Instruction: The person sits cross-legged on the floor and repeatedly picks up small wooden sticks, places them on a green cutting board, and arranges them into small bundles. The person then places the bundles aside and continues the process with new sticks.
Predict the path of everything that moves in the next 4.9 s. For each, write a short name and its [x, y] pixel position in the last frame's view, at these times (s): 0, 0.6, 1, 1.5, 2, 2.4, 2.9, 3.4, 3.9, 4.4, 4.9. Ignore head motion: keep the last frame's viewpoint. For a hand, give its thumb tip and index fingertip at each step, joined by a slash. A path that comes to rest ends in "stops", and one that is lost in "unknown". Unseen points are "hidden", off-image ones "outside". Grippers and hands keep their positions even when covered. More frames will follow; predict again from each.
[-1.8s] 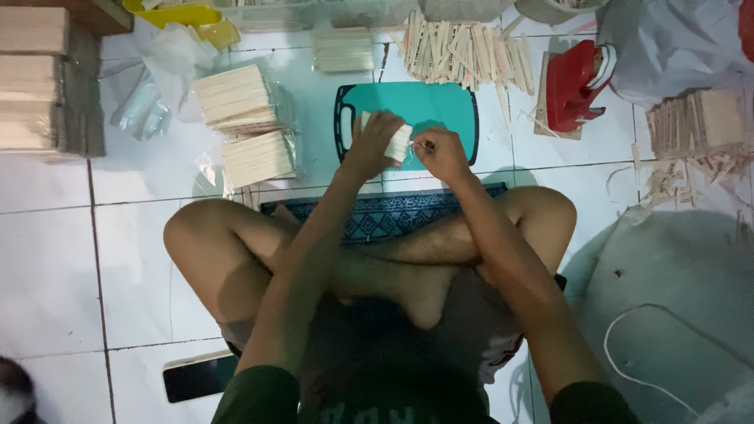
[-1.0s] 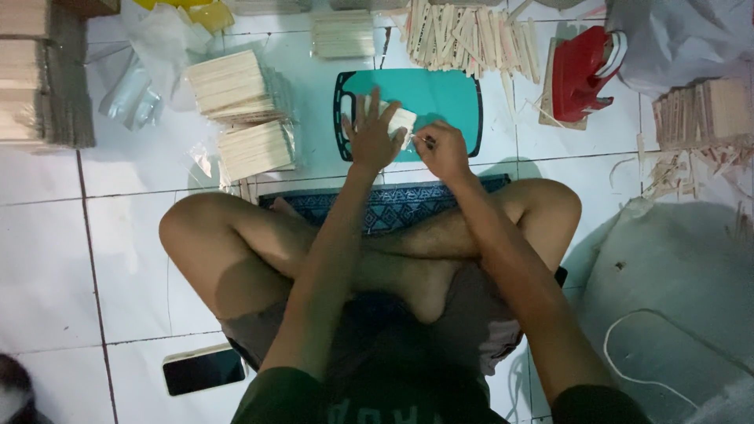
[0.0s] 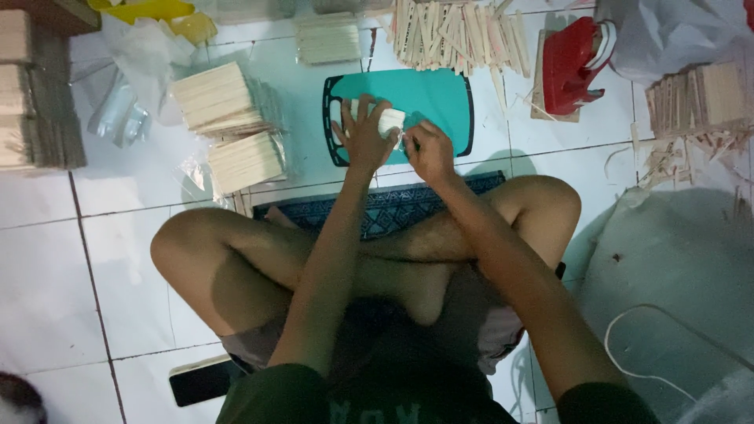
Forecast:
thin wooden stick: [404, 133] [404, 132] [405, 133] [404, 133] [402, 133] [403, 133] [416, 147] [407, 144] [401, 131] [396, 151] [394, 151]
left hand: [394, 127]/[388, 103] [396, 127]/[388, 103] [393, 129]/[387, 105] [394, 131]/[387, 107] [395, 126]/[389, 104] [401, 120]/[389, 103] [395, 130]/[348, 96] [385, 127]/[356, 99] [385, 130]/[358, 99] [383, 128]/[364, 94] [383, 128]/[367, 94]
right hand: [406, 133]/[405, 137] [407, 132]/[406, 137] [406, 133]/[405, 137] [404, 134]/[405, 137] [404, 135]/[405, 138] [405, 134]/[406, 138] [428, 157]/[429, 156] [417, 151]/[418, 153] [401, 142]/[402, 142] [398, 168]/[406, 171] [396, 166]/[406, 175]

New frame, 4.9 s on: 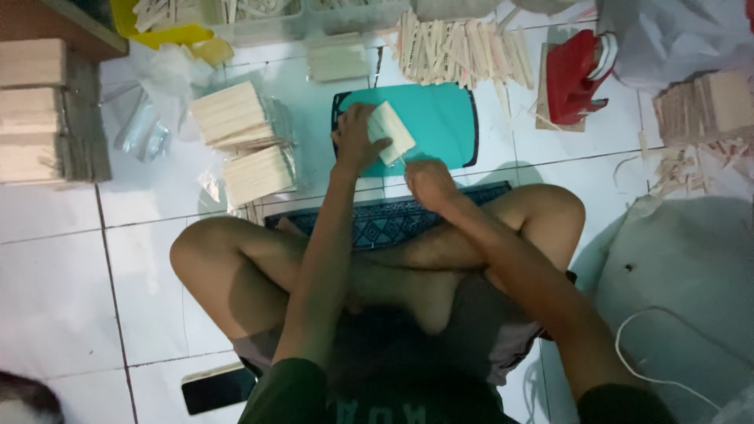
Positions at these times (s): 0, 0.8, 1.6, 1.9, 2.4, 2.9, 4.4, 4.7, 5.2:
plastic packet of wooden sticks: [389, 132] [386, 123] [375, 136] [372, 142] [383, 131] [386, 123] [332, 53] [331, 39] [331, 39]
left hand: [392, 141]/[377, 109] [381, 124]/[373, 115] [375, 132]/[380, 114] [381, 138]/[379, 144] [389, 135]/[379, 137] [382, 135]/[370, 124] [337, 142]/[330, 130] [241, 123]/[219, 62] [247, 116]/[229, 60]
right hand: [406, 177]/[415, 185] [399, 170]/[404, 168] [312, 64]/[315, 48] [328, 92]/[330, 61] [346, 74]/[350, 52] [425, 133]/[409, 143] [343, 60]/[342, 77] [388, 53]/[383, 61] [507, 56]/[501, 62]

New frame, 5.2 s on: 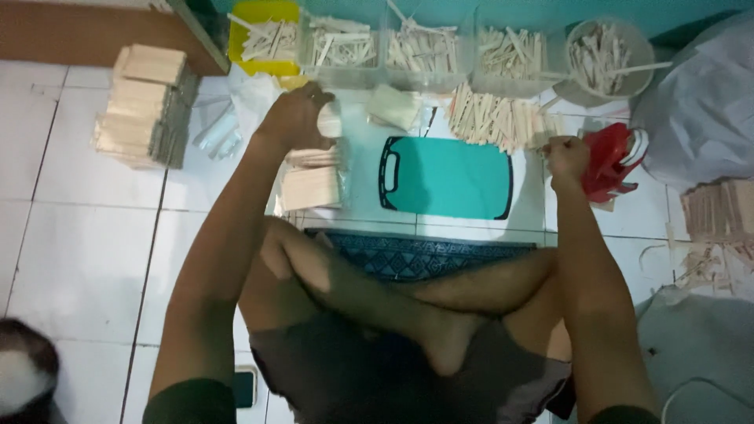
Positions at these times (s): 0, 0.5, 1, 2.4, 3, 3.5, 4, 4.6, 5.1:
plastic packet of wooden sticks: [311, 188] [311, 188] [332, 176] [460, 178] [455, 179] [456, 173] [453, 184] stops
thin wooden stick: hidden hidden hidden hidden [456, 181] [455, 180] [480, 194] stops
left hand: [334, 145]/[332, 99] [342, 159]/[343, 114] [346, 198]/[357, 163] [473, 177]/[464, 153] [454, 162]/[446, 144] [458, 171]/[453, 168] [457, 187]/[456, 163] [462, 187]/[460, 166] [462, 191]/[458, 168]
right hand: [557, 140]/[550, 143] [551, 136]/[543, 139] [531, 152]/[534, 149] [522, 147]/[522, 147] [461, 192]/[462, 185] [458, 187]/[458, 179] [483, 197]/[482, 194] [478, 198]/[477, 195] [475, 194]/[476, 198]

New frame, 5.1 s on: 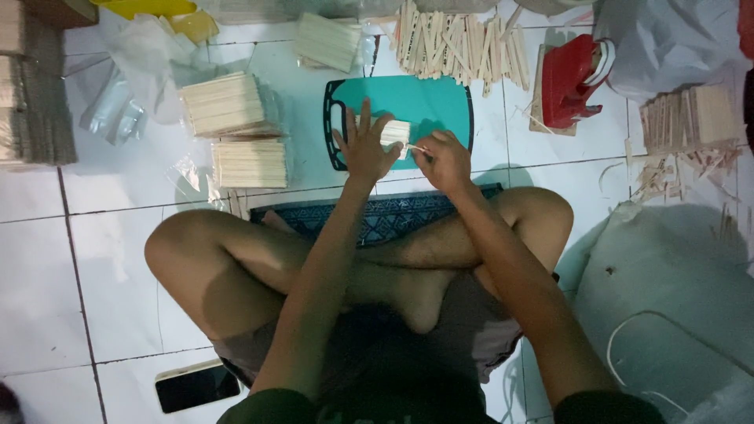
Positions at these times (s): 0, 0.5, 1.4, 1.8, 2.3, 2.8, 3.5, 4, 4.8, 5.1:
thin wooden stick: [416, 147] [412, 149] [447, 131] [435, 139] [419, 148] [414, 147] stops
right hand: [413, 146]/[416, 150] [411, 150]/[413, 149] [435, 137]/[440, 125] [449, 128]/[446, 122] [420, 147]/[417, 144] [413, 146]/[412, 143] [409, 146]/[410, 146] stops

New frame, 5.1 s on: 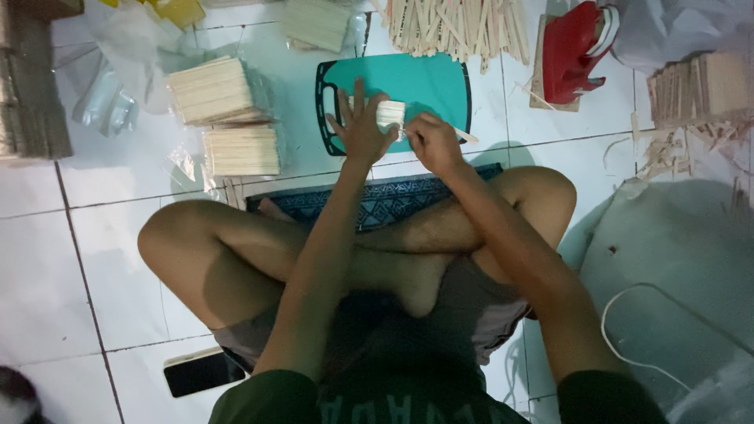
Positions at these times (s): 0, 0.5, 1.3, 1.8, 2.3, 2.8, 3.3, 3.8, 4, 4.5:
right hand: [405, 129]/[404, 132] [405, 128]/[407, 129] [408, 131]/[405, 133] [408, 128]/[407, 129] [408, 131]/[408, 131] [410, 136]/[410, 136] [414, 138]/[412, 140] [415, 140]/[414, 137] [410, 137]/[411, 140] [415, 147]/[418, 153]

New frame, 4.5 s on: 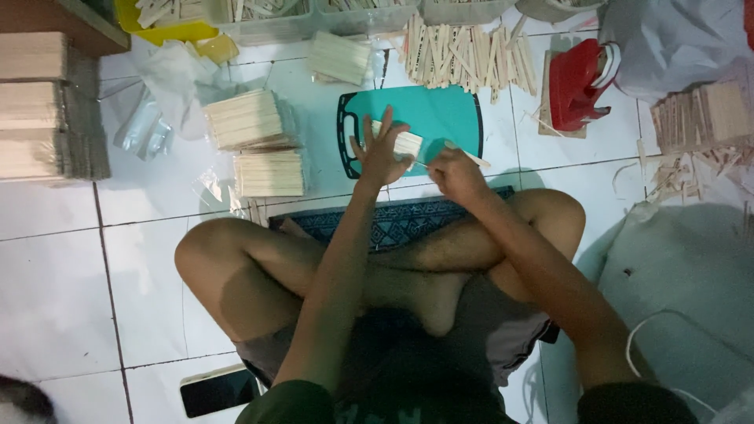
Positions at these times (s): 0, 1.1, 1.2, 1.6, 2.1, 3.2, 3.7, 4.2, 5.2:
plastic packet of wooden sticks: [396, 141] [390, 144] [392, 144] [394, 136] [390, 138] [405, 143] [400, 142] [406, 129] [415, 172]
left hand: [414, 154]/[409, 127] [418, 161]/[409, 134] [421, 167]/[409, 133] [379, 135]/[364, 118] [384, 141]/[373, 114] [404, 127]/[395, 120] [399, 127]/[389, 134] [405, 135]/[381, 108] [422, 140]/[412, 151]
right hand: [428, 167]/[431, 173] [423, 179]/[425, 181] [414, 168]/[415, 172] [413, 167]/[416, 174] [403, 174]/[396, 166] [414, 140]/[418, 136] [406, 137]/[412, 139] [437, 115]/[429, 123] [417, 125]/[420, 142]

